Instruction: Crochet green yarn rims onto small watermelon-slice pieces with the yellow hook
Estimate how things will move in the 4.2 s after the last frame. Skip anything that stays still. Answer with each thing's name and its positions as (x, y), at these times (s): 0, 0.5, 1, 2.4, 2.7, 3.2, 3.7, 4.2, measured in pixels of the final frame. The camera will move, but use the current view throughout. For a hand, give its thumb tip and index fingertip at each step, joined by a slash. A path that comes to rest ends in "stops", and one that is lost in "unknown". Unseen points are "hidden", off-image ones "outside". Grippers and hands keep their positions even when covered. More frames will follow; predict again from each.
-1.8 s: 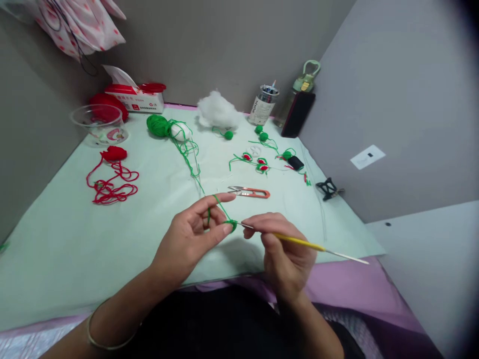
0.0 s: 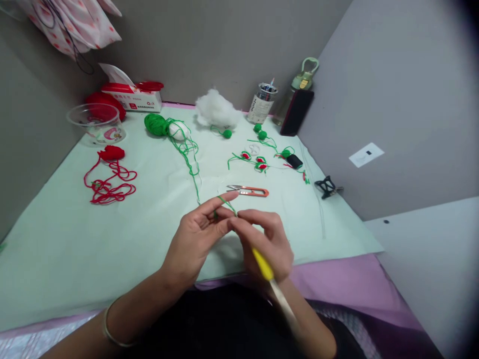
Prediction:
yellow crochet hook: (263, 265) (258, 271) (274, 214) (226, 222) (229, 200) (238, 182) (238, 170) (234, 161)
small green crocheted ring: (233, 221) (237, 223) (237, 222) (217, 201) (221, 184) (219, 192) (218, 187) (214, 169)
orange thread snips: (249, 190) (249, 190) (249, 190) (236, 175) (233, 176) (232, 175) (231, 172) hidden
green yarn strand: (198, 195) (203, 192) (200, 185) (189, 168) (190, 157) (192, 161) (188, 153) (191, 133)
left hand: (240, 216)/(239, 195) (242, 216)/(237, 191) (239, 210)/(237, 209) (223, 190)/(225, 172) (225, 174)/(223, 161) (224, 185)/(223, 172) (226, 182)/(224, 185) (226, 172)/(219, 172)
right hand: (239, 230)/(231, 221) (244, 225)/(235, 219) (247, 209)/(238, 207) (233, 178)/(234, 173) (225, 188)/(224, 189) (225, 181)/(235, 191) (226, 172)/(230, 180) (223, 156)/(232, 170)

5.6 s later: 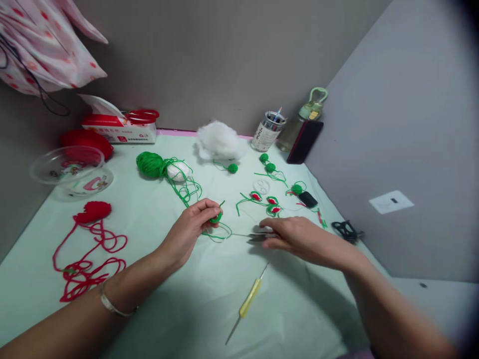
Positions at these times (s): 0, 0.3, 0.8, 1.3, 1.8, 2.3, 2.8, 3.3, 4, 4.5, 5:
small green crocheted ring: (215, 217) (216, 221) (211, 213) (219, 217) (225, 226) (234, 215) (233, 213) (234, 215) (236, 217) (234, 220) (236, 224)
orange thread snips: (262, 236) (277, 228) (258, 226) (270, 213) (243, 217) (253, 204) (253, 204) (252, 205) (254, 203) (253, 207) (251, 207)
left hand: (222, 208)/(217, 213) (224, 210)/(220, 215) (217, 205)/(215, 210) (223, 209)/(220, 214) (231, 216)/(228, 221) (233, 216)/(231, 213) (232, 216)/(227, 213) (235, 220)/(229, 218) (236, 220)/(229, 219) (232, 215)/(229, 208) (236, 219)/(231, 218)
right hand: (262, 242)/(261, 236) (274, 236)/(270, 231) (262, 228)/(258, 224) (268, 228)/(260, 214) (238, 219)/(237, 221) (234, 217)/(234, 211) (234, 217)/(238, 211) (234, 221)/(239, 212) (238, 216)/(239, 213) (234, 222)/(238, 213) (237, 220)/(238, 218)

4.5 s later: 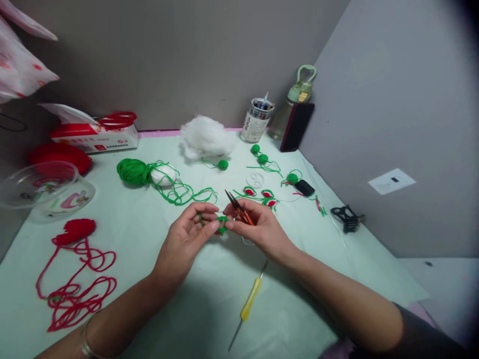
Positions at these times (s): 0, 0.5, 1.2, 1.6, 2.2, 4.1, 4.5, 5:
small green crocheted ring: (222, 224) (226, 228) (225, 234) (225, 235) (222, 228) (201, 211) (200, 210) (218, 230)
orange thread snips: (240, 209) (239, 209) (239, 210) (241, 210) (241, 205) (240, 251) stops
red-handled scissors: (108, 121) (108, 121) (108, 121) (108, 121) (108, 121) hidden (214, 162) (231, 208)
left hand: (220, 219)/(217, 212) (225, 222)/(221, 221) (223, 226)/(226, 228) (223, 228)/(225, 231) (222, 218)/(219, 219) (204, 198)/(203, 205) (203, 198)/(199, 204) (226, 214)/(217, 221)
right hand: (222, 228)/(227, 215) (226, 225)/(228, 220) (228, 229)/(232, 227) (226, 234)/(232, 224) (225, 224)/(231, 220) unknown

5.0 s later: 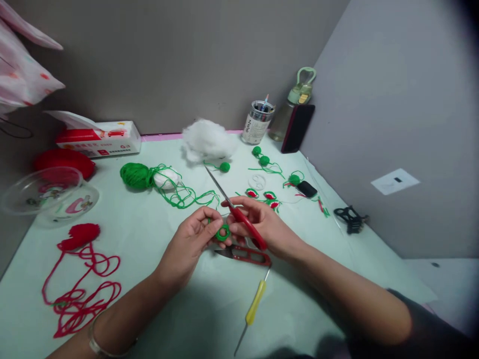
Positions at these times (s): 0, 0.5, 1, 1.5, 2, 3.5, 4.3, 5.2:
small green crocheted ring: (222, 233) (220, 222) (204, 208) (207, 209) (206, 209) (215, 215) (214, 215) (214, 220)
red-handled scissors: (235, 211) (241, 205) (241, 210) (241, 211) (242, 208) (245, 210) stops
left hand: (230, 217)/(221, 224) (224, 214)/(218, 215) (206, 199)/(202, 202) (207, 199)/(204, 202) (207, 200)/(204, 203) (224, 216)/(220, 216) (223, 215)/(219, 217) (218, 215)/(216, 236)
right hand: (226, 235)/(222, 206) (232, 222)/(232, 200) (246, 222)/(241, 202) (247, 220)/(240, 204) (251, 218)/(243, 199) (249, 212)/(240, 195) (246, 212)/(233, 197) (237, 232)/(230, 206)

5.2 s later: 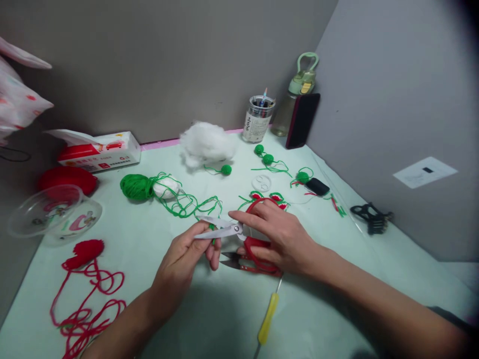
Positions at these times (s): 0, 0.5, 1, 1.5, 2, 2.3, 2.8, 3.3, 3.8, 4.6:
small green crocheted ring: (213, 233) (220, 234) (222, 240) (222, 243) (220, 236) (219, 236) (218, 238) (222, 240) (225, 239) (236, 252)
red-handled scissors: (242, 229) (248, 227) (251, 231) (252, 233) (242, 235) (242, 242) (240, 238) (241, 240) (245, 245) hidden
left hand: (217, 228)/(217, 251) (217, 231)/(217, 260) (220, 238)/(216, 265) (219, 241)/(208, 268) (217, 228)/(205, 253) (216, 228)/(204, 252) (217, 229)/(200, 257) (221, 234)/(203, 259) (225, 234)/(209, 256) (237, 239)/(234, 252)
right hand: (241, 243)/(231, 215) (244, 239)/(234, 212) (246, 240)/(233, 214) (251, 237)/(234, 217) (246, 243)/(227, 223) (243, 246)/(225, 232) (242, 244)/(224, 222) (235, 249)/(226, 226) (233, 240)/(227, 229) (231, 251)/(231, 221)

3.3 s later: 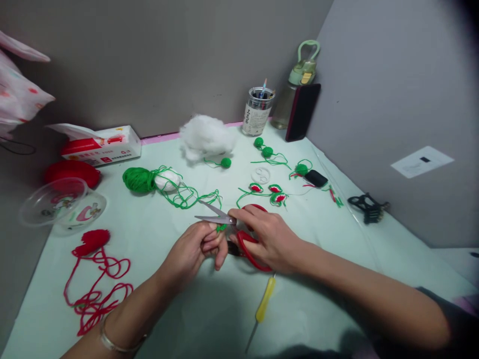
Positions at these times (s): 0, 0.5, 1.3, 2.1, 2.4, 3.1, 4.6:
yellow crochet hook: (265, 298) (265, 298) (265, 298) (265, 298) (265, 298) (265, 298) (275, 302)
small green crocheted ring: (222, 227) (224, 227) (235, 238) (229, 237) (217, 227) (219, 216) (287, 281)
red-handled scissors: (238, 223) (241, 224) (233, 235) (195, 245) (166, 156) (99, 133) (43, 215)
left hand: (221, 222)/(203, 245) (224, 223)/(209, 243) (235, 226)/(233, 240) (232, 228)/(226, 233) (223, 218)/(215, 224) (218, 212)/(218, 213) (175, 346)/outside
right hand: (234, 237)/(226, 216) (232, 228)/(227, 219) (230, 237)/(230, 210) (226, 241)/(225, 211) (188, 166)/(188, 156) (110, 128)/(100, 125) (287, 311)/(271, 319)

